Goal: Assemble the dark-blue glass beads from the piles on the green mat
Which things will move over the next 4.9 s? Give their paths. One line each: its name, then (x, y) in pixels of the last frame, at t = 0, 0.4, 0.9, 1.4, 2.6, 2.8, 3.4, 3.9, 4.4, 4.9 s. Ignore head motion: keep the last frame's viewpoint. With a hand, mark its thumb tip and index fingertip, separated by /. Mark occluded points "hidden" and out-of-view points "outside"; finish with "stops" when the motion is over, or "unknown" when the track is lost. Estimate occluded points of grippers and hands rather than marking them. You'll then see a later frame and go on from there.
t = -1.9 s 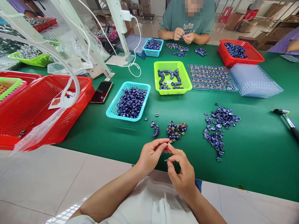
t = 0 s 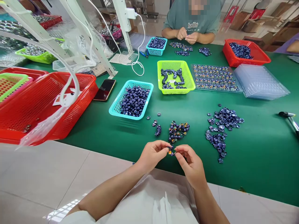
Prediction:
blue and gold bead piece with metal pin: (171, 152) (171, 154) (174, 150) (171, 154) (174, 157) (175, 157) (175, 157) (174, 154) (173, 152) (172, 152)
dark-blue bead shell: (221, 161) (221, 161) (221, 161) (221, 161) (221, 161) (221, 161) (221, 161) (222, 159) (196, 156) (176, 152)
left hand: (171, 149)/(172, 149) (172, 152)/(173, 151) (175, 153)/(177, 150) (174, 150)/(175, 152) (172, 156)/(179, 151) (173, 155)/(179, 150) (173, 156)/(178, 152) (174, 152)/(177, 150) (175, 149)/(176, 146) (173, 151)/(176, 146)
right hand: (178, 154)/(176, 150) (175, 157)/(171, 155) (176, 151)/(177, 154) (179, 161)/(169, 161) (180, 158)/(175, 154) (179, 155)/(176, 154) (177, 155)/(175, 157) (220, 159)/(222, 159) (197, 158)/(197, 158) (178, 152)/(178, 154)

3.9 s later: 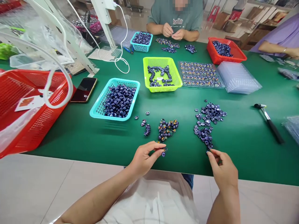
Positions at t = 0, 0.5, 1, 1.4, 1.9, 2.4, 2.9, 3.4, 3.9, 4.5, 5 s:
blue and gold bead piece with metal pin: (164, 152) (162, 150) (162, 151) (164, 151) (165, 155) (165, 156) (163, 162) (167, 163) (162, 156) hidden hidden
dark-blue bead shell: (208, 151) (184, 151) (164, 150) (163, 149) (164, 152) (163, 153) hidden hidden hidden hidden hidden
left hand: (163, 150)/(166, 148) (164, 147)/(165, 144) (162, 149)/(165, 144) (162, 150)/(167, 145) (163, 154)/(168, 148) (162, 154)/(167, 152) (163, 158)/(156, 150) (168, 168)/(173, 150) (165, 164)/(169, 149) (121, 112)/(123, 110) (157, 137)/(161, 133)
right hand: (207, 152)/(209, 151) (186, 153)/(187, 153) (167, 150)/(167, 152) (168, 149)/(166, 148) (167, 152)/(164, 148) (166, 153)/(163, 153) (163, 160)/(157, 156) (166, 163)/(162, 160) (164, 157)/(158, 153) (170, 149)/(167, 137) (172, 139)/(169, 138)

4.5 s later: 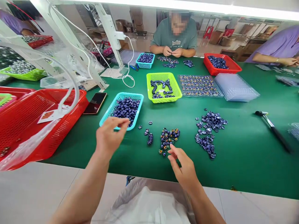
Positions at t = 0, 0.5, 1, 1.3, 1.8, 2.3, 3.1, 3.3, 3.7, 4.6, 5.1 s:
blue and gold bead piece with metal pin: hidden (171, 147) (169, 159) (167, 155) (167, 158) (168, 160) (171, 164) (171, 164) (171, 163) (164, 163) (166, 161)
small dark-blue bead cap: hidden hidden hidden hidden hidden hidden (150, 144) (150, 144) (152, 144) (164, 150) (165, 153)
left hand: (127, 122)/(129, 120) (160, 145)/(163, 141) (167, 157)/(170, 150) (167, 153)/(169, 150) (168, 156)/(168, 154) (165, 159)/(168, 156) (150, 145)/(152, 142) (150, 144)/(151, 144) (151, 146)/(153, 145) (165, 152)/(167, 147) (167, 156)/(168, 149)
right hand: (172, 157)/(169, 145) (174, 148)/(171, 147) (173, 162)/(169, 160) (172, 159)/(168, 155) (173, 159)/(170, 156) (170, 158)/(169, 158) (174, 163)/(173, 167) (174, 163)/(174, 167) (174, 162)/(174, 167) (169, 164)/(167, 165) (170, 162)/(168, 163)

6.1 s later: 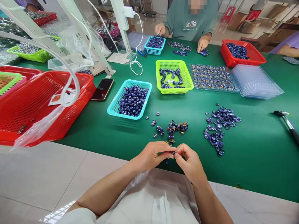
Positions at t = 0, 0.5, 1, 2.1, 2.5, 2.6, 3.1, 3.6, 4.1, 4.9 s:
left hand: (173, 156)/(179, 151) (173, 152)/(176, 147) (171, 150)/(173, 148) (177, 151)/(178, 149) (174, 151)/(175, 151) (175, 151)/(175, 151) (175, 154)/(179, 150) (174, 153)/(179, 149) (172, 153)/(179, 149) (174, 155)/(182, 152)
right hand: (175, 153)/(178, 158) (175, 151)/(177, 155) (177, 155)/(175, 149) (179, 150)/(178, 151) (180, 162)/(170, 161) (179, 161)/(171, 160) (181, 158)/(178, 154) (181, 157)/(177, 153) (179, 155)/(176, 152) (178, 154)/(177, 156)

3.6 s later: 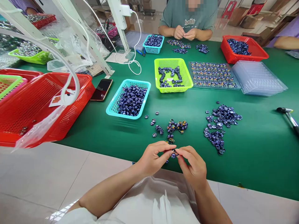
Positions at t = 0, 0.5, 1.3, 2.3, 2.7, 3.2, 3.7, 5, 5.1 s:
blue and gold bead piece with metal pin: (174, 154) (173, 154) (176, 156) (173, 148) (173, 147) (168, 150) (171, 152) (175, 154) (176, 154)
dark-blue bead shell: hidden hidden hidden hidden hidden (182, 146) (175, 150) stops
bunch of dark-blue bead shells: (216, 138) (216, 138) (216, 138) (202, 140) (197, 141) (204, 148) stops
left hand: (173, 152)/(178, 148) (171, 153)/(178, 148) (173, 154)/(181, 151) (172, 147)/(175, 144) (175, 145)/(176, 142) (170, 147)/(171, 144) (173, 151)/(173, 147) (172, 153)/(179, 148) (172, 153)/(180, 148)
right hand: (180, 156)/(176, 152) (179, 154)/(175, 151) (177, 154)/(176, 156) (204, 147)/(204, 134) (194, 145)/(191, 141) (185, 151)/(182, 147) (178, 158)/(175, 149) (178, 153)/(176, 150) (178, 153)/(176, 150)

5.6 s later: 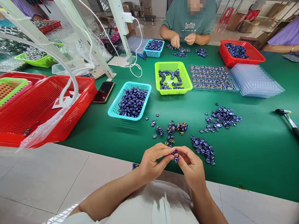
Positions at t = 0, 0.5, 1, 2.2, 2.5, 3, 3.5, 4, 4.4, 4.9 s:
blue and gold bead piece with metal pin: (176, 157) (175, 162) (174, 157) (179, 166) (176, 160) (159, 133) hidden hidden hidden hidden
blue and gold bead piece with metal pin: hidden hidden hidden hidden hidden (166, 161) (166, 161) (174, 152) (174, 155) (171, 154)
left hand: (173, 156)/(179, 150) (172, 158)/(180, 155) (175, 154)/(177, 152) (180, 170)/(185, 155) (176, 164)/(182, 152) (157, 137)/(159, 134) (151, 127)/(153, 119) (170, 153)/(174, 148) (174, 154)/(176, 151) (175, 154)/(175, 154)
right hand: (177, 155)/(174, 149) (177, 158)/(174, 154) (177, 155)/(173, 152) (178, 164)/(173, 163) (175, 159)/(170, 156) (170, 152)/(168, 137) (167, 165)/(164, 158) (176, 151)/(174, 151) (177, 153)/(175, 155) (175, 158)/(170, 152)

